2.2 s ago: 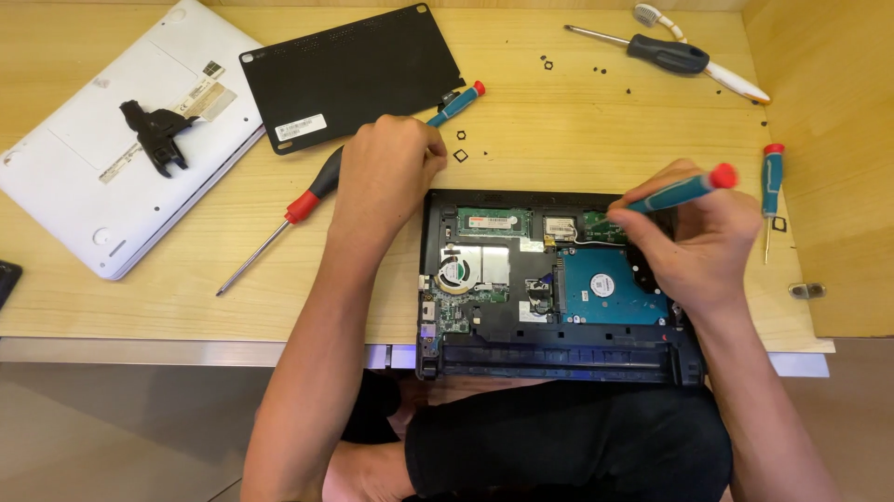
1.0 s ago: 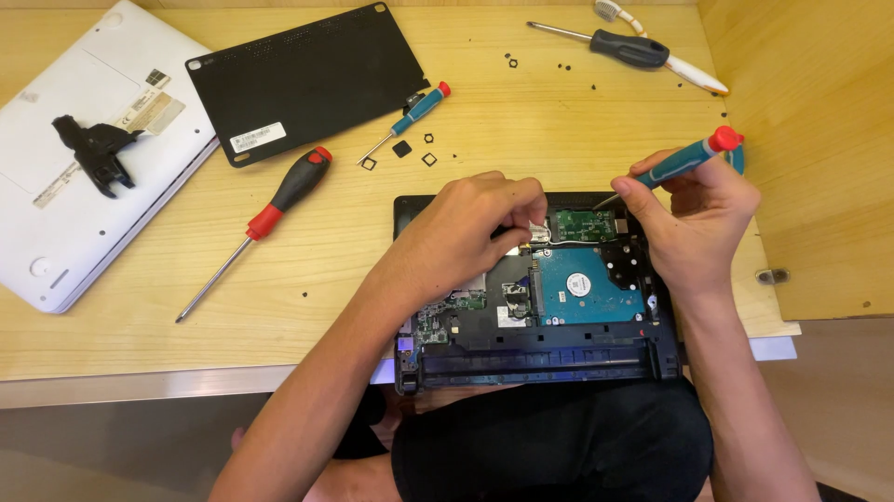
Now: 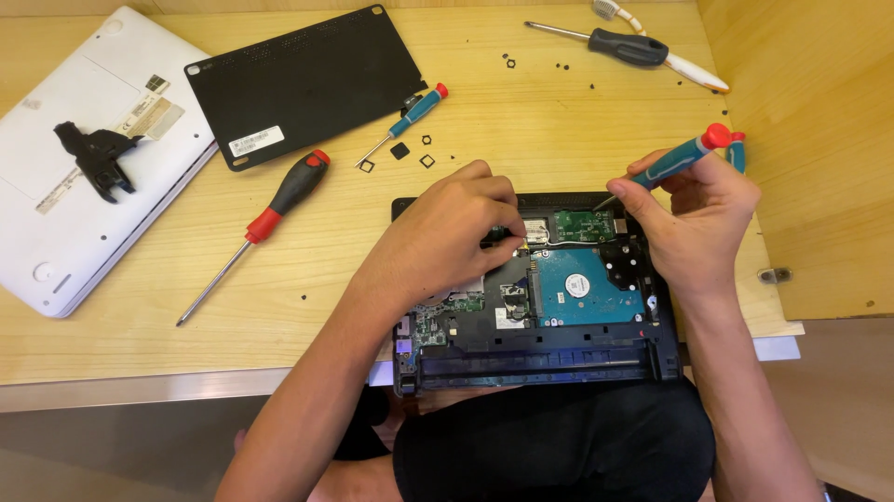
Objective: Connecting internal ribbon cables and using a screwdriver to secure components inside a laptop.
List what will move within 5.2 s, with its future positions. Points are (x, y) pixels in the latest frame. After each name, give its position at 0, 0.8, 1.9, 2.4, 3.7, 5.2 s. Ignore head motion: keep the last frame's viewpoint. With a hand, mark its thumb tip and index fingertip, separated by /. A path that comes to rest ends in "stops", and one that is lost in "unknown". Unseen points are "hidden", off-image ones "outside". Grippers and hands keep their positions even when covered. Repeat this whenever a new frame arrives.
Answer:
teal precision screwdriver with red cap: (661, 169) (666, 169) (663, 173) (664, 171) (667, 174) (552, 202)
left hand: (517, 241)/(518, 241) (519, 229)/(507, 243) (521, 244)/(497, 257) (508, 238)/(515, 239) (510, 260)/(509, 257) (508, 247)/(510, 247)
right hand: (610, 178)/(638, 168) (616, 178)/(641, 170) (612, 185)/(636, 176) (612, 184)/(634, 172) (613, 185)/(634, 174) (529, 232)/(534, 213)

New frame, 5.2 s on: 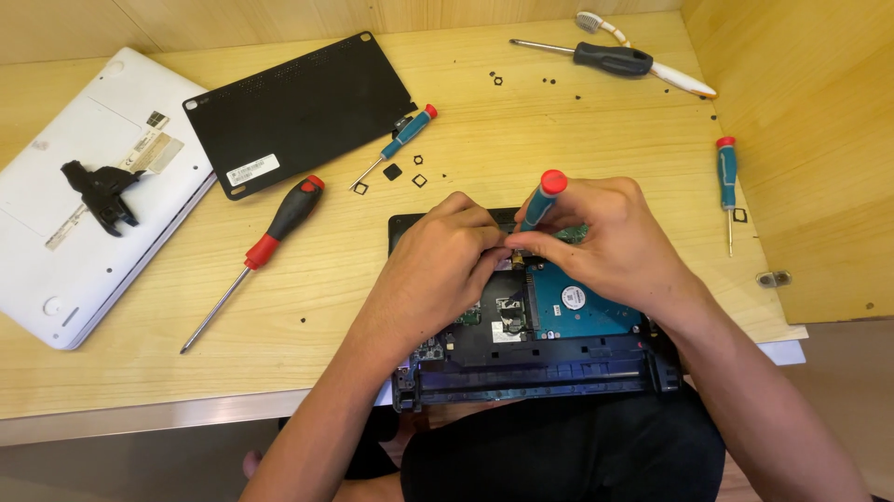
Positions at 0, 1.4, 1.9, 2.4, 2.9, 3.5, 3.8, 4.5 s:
teal precision screwdriver with red cap: (535, 212) (539, 208) (533, 208) (520, 213) (527, 221) (535, 215) (541, 210) (506, 211)
left hand: (497, 258)/(498, 258) (515, 253)/(511, 251) (501, 249)/(518, 237) (541, 226)/(518, 200) (528, 240)/(536, 235) (527, 245)/(535, 211) (527, 245)/(535, 211) (510, 241)/(516, 185)
right hand: (515, 243)/(518, 224) (505, 232)/(511, 229) (510, 237)/(515, 226) (510, 229)/(503, 214) (532, 225)/(515, 192) (518, 231)/(509, 191) (513, 231)/(532, 213) (516, 235)/(505, 203)

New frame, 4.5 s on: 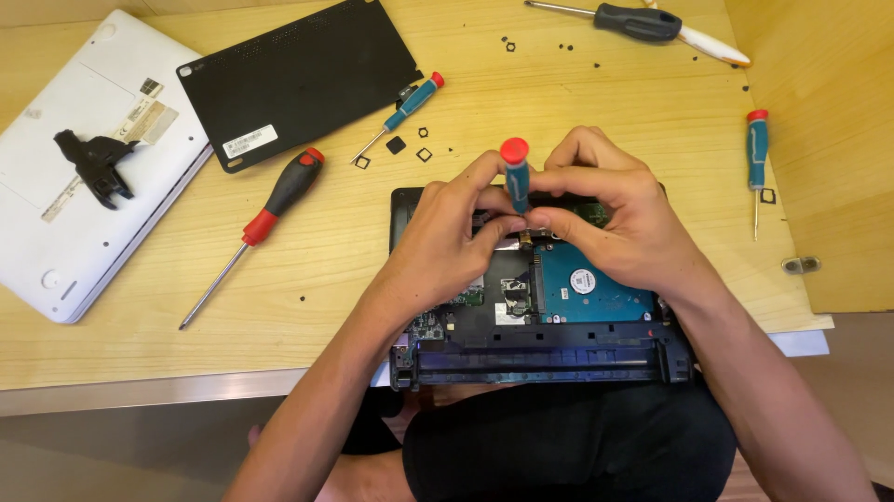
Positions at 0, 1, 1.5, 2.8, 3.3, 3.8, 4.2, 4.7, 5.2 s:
teal precision screwdriver with red cap: (518, 191) (562, 200) (569, 201) (559, 202) (566, 203) (566, 202) (545, 191) (564, 203) (585, 179)
left hand: (522, 223)/(531, 163) (525, 226)/(540, 184) (542, 223)/(534, 183) (529, 228)/(532, 191) (526, 221)/(522, 189) (532, 226)/(529, 188) (521, 225)/(526, 186) (532, 219)/(532, 176) (510, 190)/(527, 165)
right hand: (529, 216)/(518, 182) (528, 225)/(531, 204) (542, 220)/(525, 194) (531, 224)/(536, 200) (537, 225)/(524, 202) (509, 235)/(556, 208) (536, 220)/(559, 157) (510, 222)/(555, 212) (543, 202)/(551, 194)

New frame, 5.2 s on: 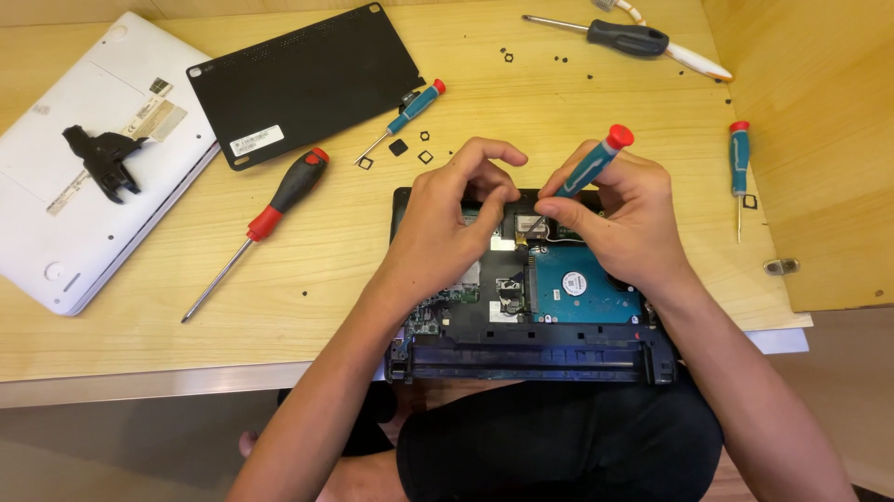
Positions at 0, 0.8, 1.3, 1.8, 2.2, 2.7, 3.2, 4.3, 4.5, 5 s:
teal precision screwdriver with red cap: (576, 181) (609, 165) (639, 155) (676, 134) (685, 134) (673, 137) (693, 128) (648, 152) (641, 154) (628, 157)
left hand: (505, 191)/(521, 167) (500, 229)/(512, 239) (502, 222)/(509, 218) (496, 232)/(508, 225) (516, 231)/(512, 218) (505, 217)/(508, 231) (517, 225)/(516, 243) (514, 238)/(505, 235) stops
right hand: (536, 202)/(543, 195) (566, 172)/(575, 172) (601, 142)/(613, 150) (640, 120)/(650, 133) (647, 115)/(658, 132) (637, 124)/(649, 143) (664, 117)/(676, 125) (610, 142)/(618, 157) (605, 145)/(617, 159) (594, 152)/(604, 162)

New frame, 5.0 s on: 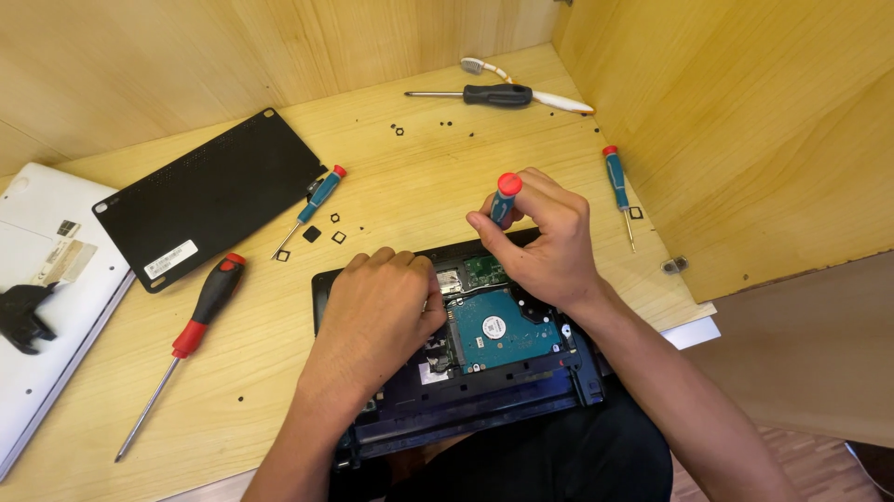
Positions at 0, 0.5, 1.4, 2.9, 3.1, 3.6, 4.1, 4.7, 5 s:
teal precision screwdriver with red cap: (500, 209) (634, 133) (571, 107) (479, 169) (479, 174) (602, 123) (649, 55) (576, 122) (517, 137)
left hand: (428, 295)/(423, 295) (418, 212)/(417, 211) (397, 192)/(408, 193) (430, 201)/(426, 200) (425, 200)/(422, 201) (412, 210)/(409, 216) (414, 202)/(396, 231) (413, 195)/(406, 206) (408, 202)/(405, 204)
right hand: (470, 210)/(481, 217) (610, 128)/(599, 124) (563, 120)/(576, 117) (451, 188)/(447, 191) (450, 198)/(441, 192) (591, 131)/(599, 141) (661, 74)/(659, 96) (608, 128)/(601, 117) (519, 145)/(527, 147)

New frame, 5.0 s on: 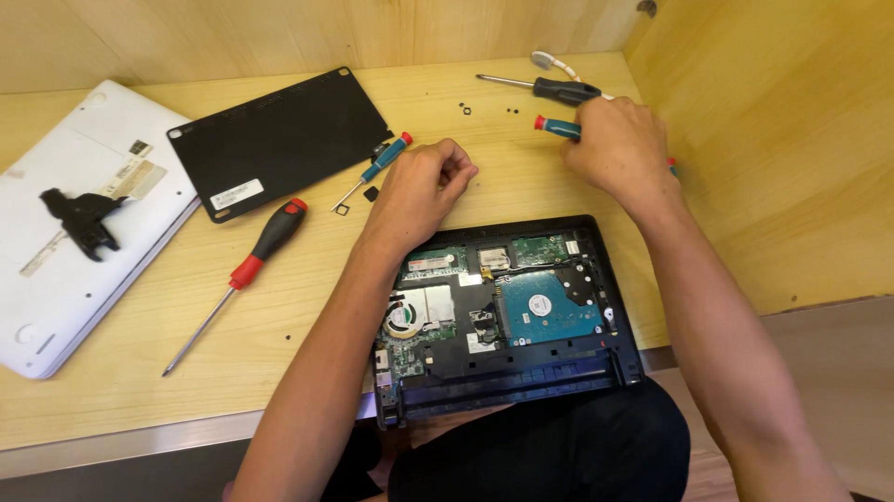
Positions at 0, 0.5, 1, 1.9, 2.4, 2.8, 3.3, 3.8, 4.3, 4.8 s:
teal precision screwdriver with red cap: (577, 132) (567, 127) (542, 133) (536, 147) (534, 145) (533, 148) (533, 149) (538, 142) (547, 135) (503, 205)
left hand: (469, 174)/(466, 176) (415, 130)/(420, 124) (258, 334)/(267, 318) (488, 267)/(482, 262) (478, 268)/(485, 259) (482, 263)/(479, 268) (492, 274)/(467, 287) (483, 281)/(481, 273) (472, 272)/(465, 283) (475, 271)/(479, 264)
right hand: (579, 140)/(584, 144) (549, 132)/(546, 126) (522, 138)/(538, 147) (520, 154)/(523, 150) (520, 152)/(530, 156) (521, 154)/(520, 152) (522, 155)/(524, 156) (523, 148)/(536, 157) (518, 123)/(553, 152) (475, 224)/(486, 235)

